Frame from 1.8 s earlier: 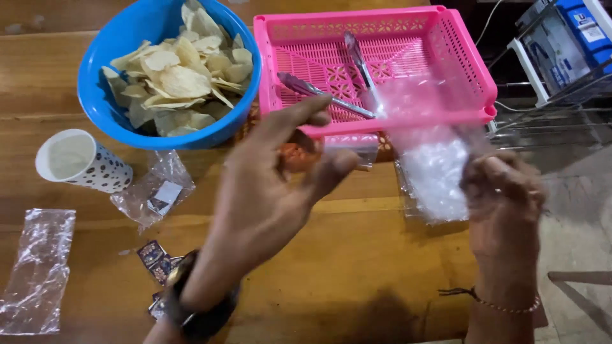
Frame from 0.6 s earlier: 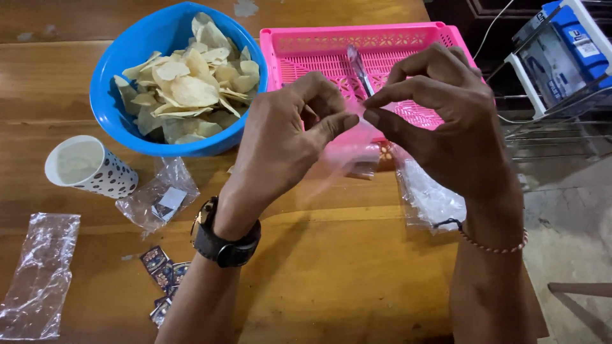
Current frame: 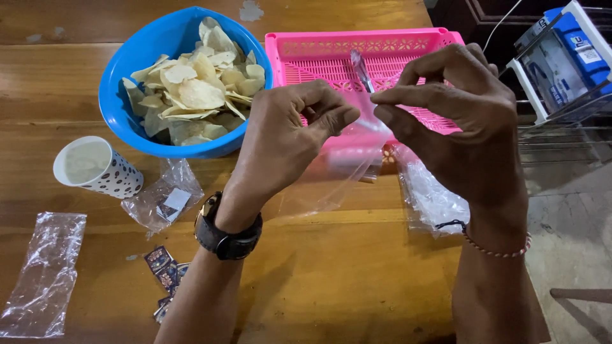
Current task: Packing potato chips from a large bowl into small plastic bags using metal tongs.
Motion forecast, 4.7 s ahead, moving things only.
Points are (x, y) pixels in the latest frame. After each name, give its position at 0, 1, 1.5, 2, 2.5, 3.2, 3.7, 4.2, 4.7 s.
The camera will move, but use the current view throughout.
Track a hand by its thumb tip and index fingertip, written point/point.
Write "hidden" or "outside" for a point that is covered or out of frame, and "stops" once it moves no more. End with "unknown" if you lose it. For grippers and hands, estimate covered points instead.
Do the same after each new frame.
small clear plastic bag: (335, 162) (364, 148) (350, 159) (354, 159) (377, 138) (365, 145) (345, 181) (355, 184) (354, 168)
left hand: (358, 113)/(349, 124) (370, 117)/(373, 114) (370, 118)/(362, 113) (376, 127)/(370, 122) (366, 143)/(370, 114) (359, 148)/(362, 121) (341, 122)/(378, 106) (366, 144)/(374, 121) (332, 130)/(352, 124)
right hand: (376, 101)/(380, 90) (397, 90)/(407, 92) (390, 107)/(381, 105) (378, 116)/(386, 114) (386, 114)/(390, 117) (382, 123)/(391, 119) (383, 148)/(384, 135) (384, 150)/(379, 140) (400, 177)/(389, 163)

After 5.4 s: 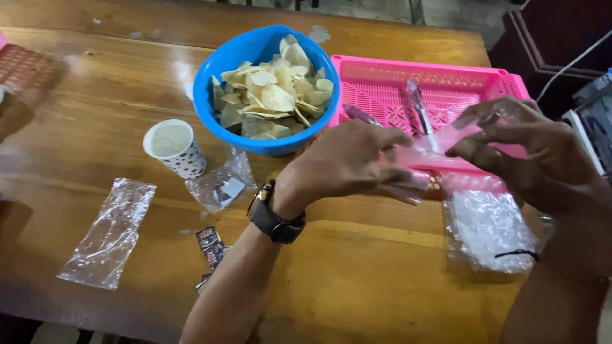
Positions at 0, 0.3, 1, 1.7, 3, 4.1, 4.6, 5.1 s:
small clear plastic bag: (435, 148) (439, 150) (473, 143) (481, 150) (391, 206) (371, 180) (380, 180) (373, 175)
metal tongs: (400, 119) (400, 119) (400, 119) (400, 119) (400, 119) (402, 125) (397, 120) (430, 95)
left hand: (420, 189)/(423, 141) (391, 164)/(382, 172) (412, 174)/(402, 158) (405, 189)/(408, 161) (379, 261)/(405, 203) (370, 224)/(385, 192) (369, 228)/(385, 184) (362, 221)/(382, 185)
right hand: (462, 156)/(453, 151) (470, 148)/(466, 153) (504, 142)/(502, 137) (526, 148)/(529, 147) (411, 229)/(401, 221) (390, 145)/(419, 115) (386, 148)/(417, 127) (415, 130)/(449, 97)

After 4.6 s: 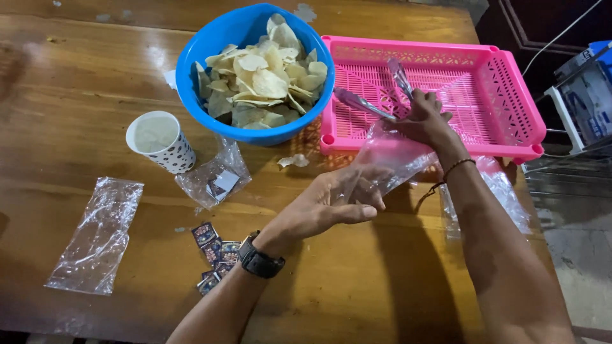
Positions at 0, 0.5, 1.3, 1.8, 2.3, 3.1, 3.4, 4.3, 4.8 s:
small clear plastic bag: (384, 164) (378, 160) (367, 159) (365, 157) (366, 148) (354, 146) (357, 147) (378, 183) (358, 199)
metal tongs: (390, 101) (426, 74) (340, 104) (349, 100) (376, 86) (526, 82) (539, 93) (475, 182) (472, 179)
large oval potato chip: (270, 84) (270, 84) (270, 84) (266, 94) (280, 81) (397, 69) (410, 82) (363, 198) (323, 244)
left hand: (375, 214)/(389, 168) (370, 208)/(387, 169) (362, 212)/(377, 187) (362, 209)/(375, 187) (357, 202)/(373, 169) (352, 193)/(367, 158) (354, 190)/(367, 156) (363, 218)/(379, 187) (368, 236)/(392, 205)
right hand: (380, 130)/(410, 107) (413, 111)/(446, 75) (364, 126)/(353, 93) (373, 119)/(363, 90) (381, 111)/(379, 83) (550, 114)/(543, 79) (568, 134)/(560, 98) (501, 206)/(479, 157) (507, 215)/(484, 147)

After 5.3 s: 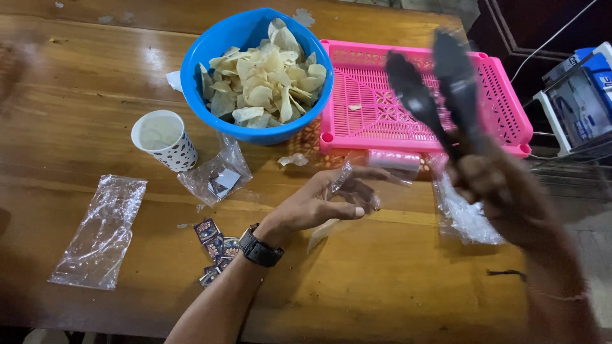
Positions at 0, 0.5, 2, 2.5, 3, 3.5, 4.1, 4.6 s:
small clear plastic bag: (354, 191) (353, 193) (389, 178) (392, 180) (383, 173) stops
metal tongs: (447, 115) (371, 149) (394, 72) (380, 90) (349, 68) (336, 71) (341, 68) (347, 71)
left hand: (367, 215)/(389, 180) (366, 216)/(387, 178) (369, 228)/(392, 200) (375, 233)/(384, 224) (366, 223)/(385, 199) (364, 222)/(382, 194) (363, 223)/(383, 193) (363, 223)/(382, 206)
right hand: (461, 170)/(445, 154) (389, 193)/(402, 192) (401, 105)/(408, 100) (382, 130)/(398, 93) (359, 93)/(374, 59) (339, 91)/(353, 64) (347, 86)/(359, 68) (354, 90)/(364, 72)

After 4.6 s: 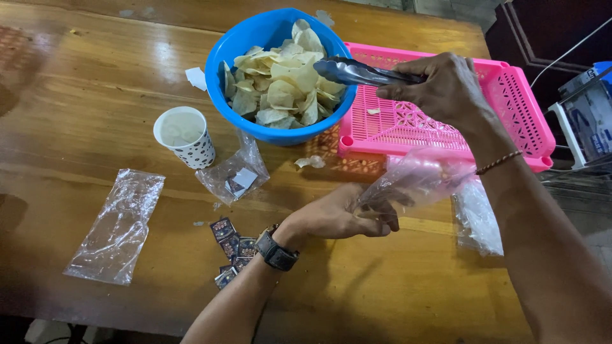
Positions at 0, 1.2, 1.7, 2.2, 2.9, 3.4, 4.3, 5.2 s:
small clear plastic bag: (406, 183) (392, 171) (399, 165) (400, 174) (400, 180) (404, 180) (402, 177) (411, 180)
metal tongs: (373, 75) (432, 58) (566, 99) (550, 133) (499, 159) (477, 165) (449, 174) (452, 185)
curved potato chip: (298, 73) (355, 43) (454, 94) (420, 151) (382, 186) (380, 184) (391, 171) (403, 175)
left hand: (386, 231)/(405, 214) (378, 216)/(399, 198) (383, 217)/(399, 195) (383, 220)/(400, 197) (387, 224)/(392, 218) (398, 215)/(404, 211) (384, 169)/(405, 189) (397, 180)/(419, 173)
right hand: (380, 94)/(390, 76) (445, 86)/(456, 63) (588, 122)/(578, 101) (590, 162)/(562, 119) (519, 187)/(502, 158) (501, 189)/(484, 157) (468, 192)/(463, 168) (483, 196)/(475, 157)

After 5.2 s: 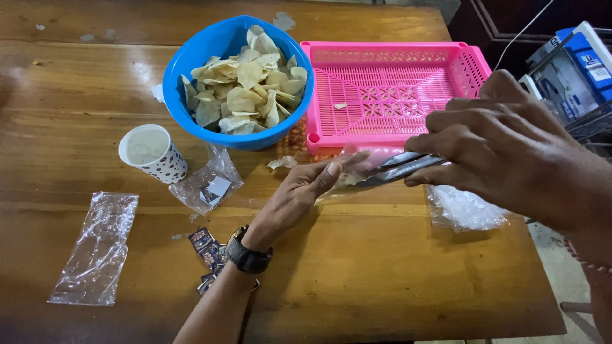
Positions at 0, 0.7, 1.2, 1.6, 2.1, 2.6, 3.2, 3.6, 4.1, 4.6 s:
small clear plastic bag: (359, 168) (353, 173) (348, 181) (339, 186) (339, 185) (362, 185) (358, 176) (368, 160) (358, 167) (364, 161)
metal tongs: (397, 168) (375, 172) (380, 176) (377, 181) (425, 178) (420, 147) (378, 127) (388, 108) (396, 104) (405, 105)
curved potato chip: (352, 164) (329, 184) (315, 197) (308, 204) (310, 202) (333, 202) (338, 199) (366, 184) (350, 194) (348, 193)
left hand: (340, 170)/(369, 161) (344, 170)/(368, 159) (348, 217)/(343, 147) (313, 231)/(321, 167) (305, 211)/(319, 166) (335, 212)/(338, 166) (346, 213)/(337, 159) (362, 212)/(348, 167) (365, 221)/(368, 176) (366, 213)/(369, 188)
right hand: (426, 175)/(411, 139) (420, 184)/(385, 155) (411, 192)/(399, 151) (398, 200)/(399, 172) (445, 209)/(438, 162) (420, 202)/(412, 173) (390, 169)/(398, 170) (406, 144)/(431, 148) (407, 145)/(418, 142) (419, 142)/(427, 133)

